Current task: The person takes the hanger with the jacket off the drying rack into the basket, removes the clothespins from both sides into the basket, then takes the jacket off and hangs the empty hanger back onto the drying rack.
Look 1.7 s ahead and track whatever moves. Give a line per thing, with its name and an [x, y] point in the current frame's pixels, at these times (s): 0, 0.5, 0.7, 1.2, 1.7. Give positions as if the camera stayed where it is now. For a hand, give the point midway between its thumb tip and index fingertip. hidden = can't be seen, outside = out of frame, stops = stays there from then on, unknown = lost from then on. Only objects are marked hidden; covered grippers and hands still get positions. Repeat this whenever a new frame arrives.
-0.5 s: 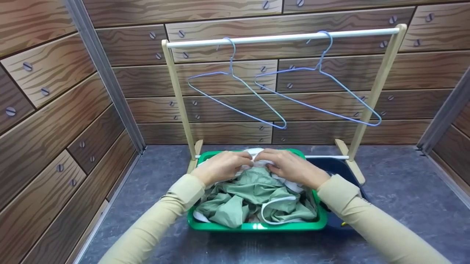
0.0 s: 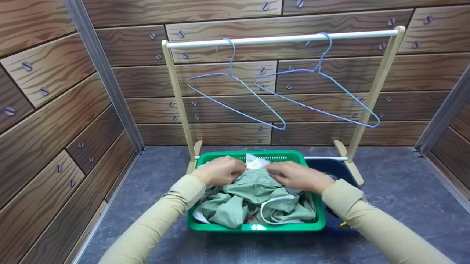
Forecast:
left hand: [249, 177] [249, 174] [242, 182] [246, 199] unknown
right hand: [272, 177] [282, 169] [292, 176] [282, 199] unknown

